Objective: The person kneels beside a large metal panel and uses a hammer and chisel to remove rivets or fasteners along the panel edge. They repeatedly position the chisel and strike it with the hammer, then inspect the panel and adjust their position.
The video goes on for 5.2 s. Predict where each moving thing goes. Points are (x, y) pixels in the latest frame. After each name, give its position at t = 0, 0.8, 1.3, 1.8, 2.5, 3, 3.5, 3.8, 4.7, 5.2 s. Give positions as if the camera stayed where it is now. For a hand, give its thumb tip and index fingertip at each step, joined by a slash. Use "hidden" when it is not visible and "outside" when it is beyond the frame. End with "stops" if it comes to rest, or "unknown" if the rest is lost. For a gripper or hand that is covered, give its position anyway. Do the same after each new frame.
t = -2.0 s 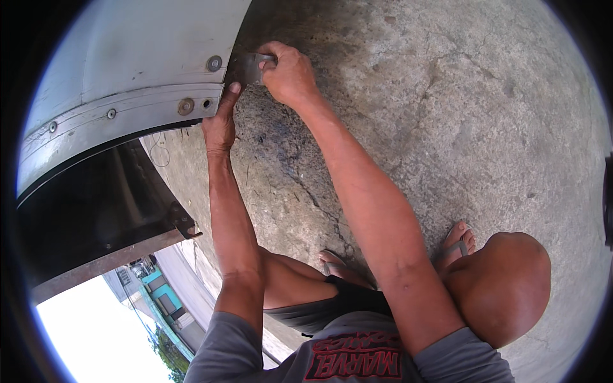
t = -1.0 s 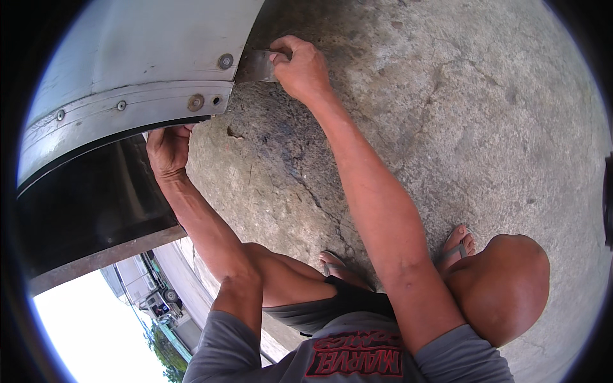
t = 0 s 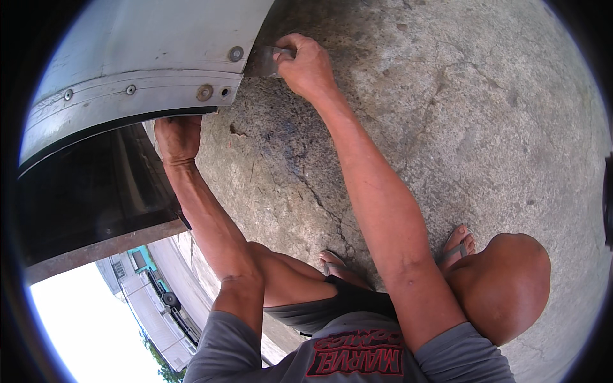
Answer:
left hand: (160, 97)/(176, 79) (184, 78)/(190, 65) unknown
right hand: (279, 55)/(283, 44) (278, 60)/(285, 47) (282, 61)/(290, 49) (285, 59)/(291, 48) (283, 47)/(287, 35) (237, 84)/(231, 72) (244, 67)/(235, 60) (244, 67)/(235, 60) (326, 38)/(320, 34) (307, 43)/(309, 35)

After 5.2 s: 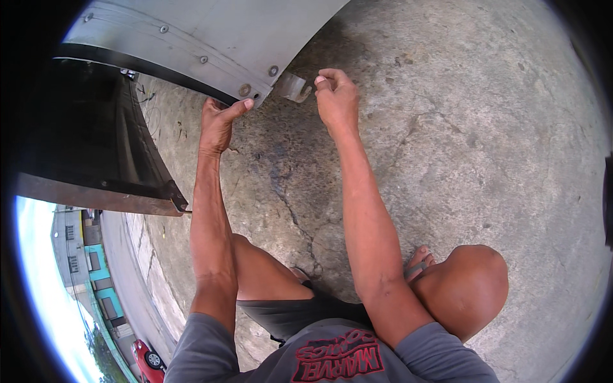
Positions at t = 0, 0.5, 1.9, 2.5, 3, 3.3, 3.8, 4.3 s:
left hand: (250, 101)/(240, 83) (252, 101)/(244, 85) outside/(354, 364) unknown
right hand: (321, 79)/(323, 73) (285, 87)/(286, 81) unknown

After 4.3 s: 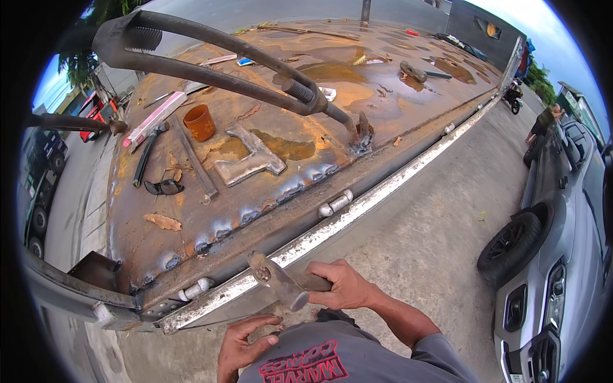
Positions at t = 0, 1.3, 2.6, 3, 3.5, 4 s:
left hand: (277, 340)/(276, 321) (277, 358)/(274, 352) outside (172, 382)/outside (105, 237)/(107, 232) (108, 126)/(114, 118)
right hand: (300, 299)/(310, 284) (369, 319)/(376, 317) (264, 369)/(269, 367) (223, 349)/(229, 350) (187, 326)/(191, 329) (177, 301)/(180, 306)

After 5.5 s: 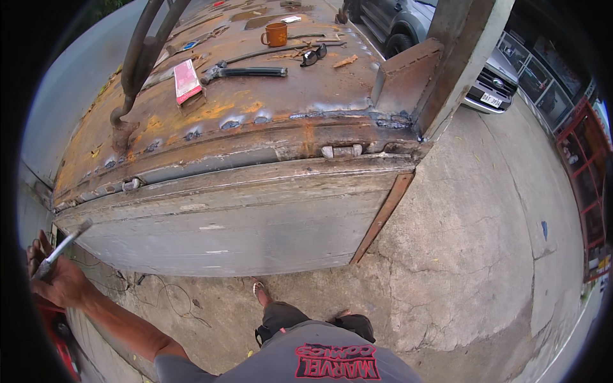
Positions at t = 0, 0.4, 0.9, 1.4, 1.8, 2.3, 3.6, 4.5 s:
ball-peen hammer: hidden (422, 311) (445, 271) (456, 206) (469, 183) (413, 192) (396, 165) (396, 162)
steel chisel: (56, 255) (355, 291) (401, 258) (423, 232) (458, 227) (421, 219) (381, 185) (381, 190)
right hand: (370, 347)/(372, 351) (415, 317)/(419, 320) (446, 279)/(448, 274) (460, 211)/(459, 205) (475, 185)/(473, 183) (420, 194)/(417, 192) (397, 167)/(389, 165) (399, 162)/(391, 161)

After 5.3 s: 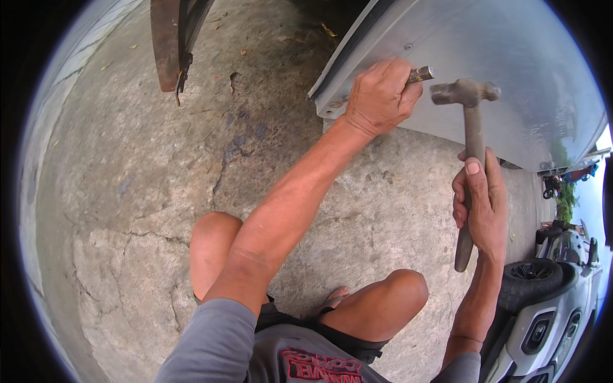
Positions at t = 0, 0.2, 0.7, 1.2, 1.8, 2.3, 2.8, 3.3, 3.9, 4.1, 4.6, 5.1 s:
ball-peen hammer: (474, 161) (502, 172) (522, 151) (475, 201) (475, 222) (467, 215) (433, 189) (421, 188) (432, 210) (452, 216) (487, 205) (344, 29)
steel chisel: (391, 84) (393, 87) (397, 90) (401, 107) (373, 128) (379, 117) (370, 112) (372, 113) (388, 111) (294, 77) (309, 76) (312, 71)
left hand: (417, 83)/(407, 83) (415, 84)/(406, 81) (421, 94)/(412, 84) (432, 114)/(420, 107) (387, 145)/(387, 142) (407, 131)/(399, 125) (398, 125)/(391, 118) (396, 120)/(392, 117) (416, 111)/(395, 115) (278, 41)/(294, 58) (321, 68)/(322, 73) (329, 75)/(323, 72)
right hand: (506, 164)/(486, 156) (511, 173)/(494, 163) (511, 151)/(493, 143) (476, 202)/(462, 197) (481, 217)/(468, 211) (474, 210)/(460, 203) (445, 176)/(428, 179) (432, 172)/(418, 179) (440, 202)/(425, 205) (462, 208)/(446, 210) (493, 204)/(473, 200) (374, 68)/outside

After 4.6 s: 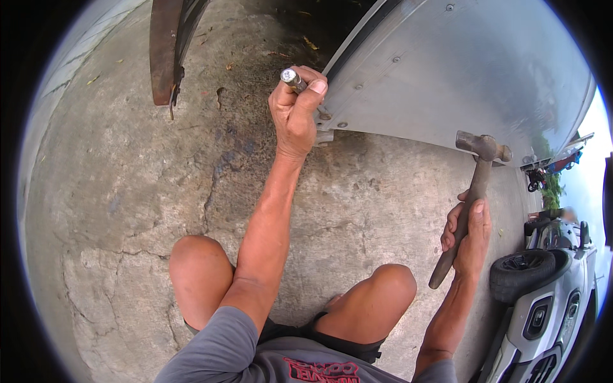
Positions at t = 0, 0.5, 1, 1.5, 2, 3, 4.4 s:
ball-peen hammer: (473, 199) (351, 49) outside hidden hidden (497, 201) (415, 188)
steel chisel: (304, 90) (305, 85) (308, 83) (306, 78) (306, 77) (388, 135) (355, 128)
left hand: (315, 82)/(315, 87) (321, 88)/(315, 86) (325, 85)/(316, 83) (321, 76)/(314, 76) (320, 76)/(311, 75) (397, 143)/(406, 133) (369, 136)/(372, 133)
right hand: (479, 197)/(460, 197) (376, 82)/(347, 13) outside outside outside (497, 207)/(504, 182) (422, 174)/(418, 162)

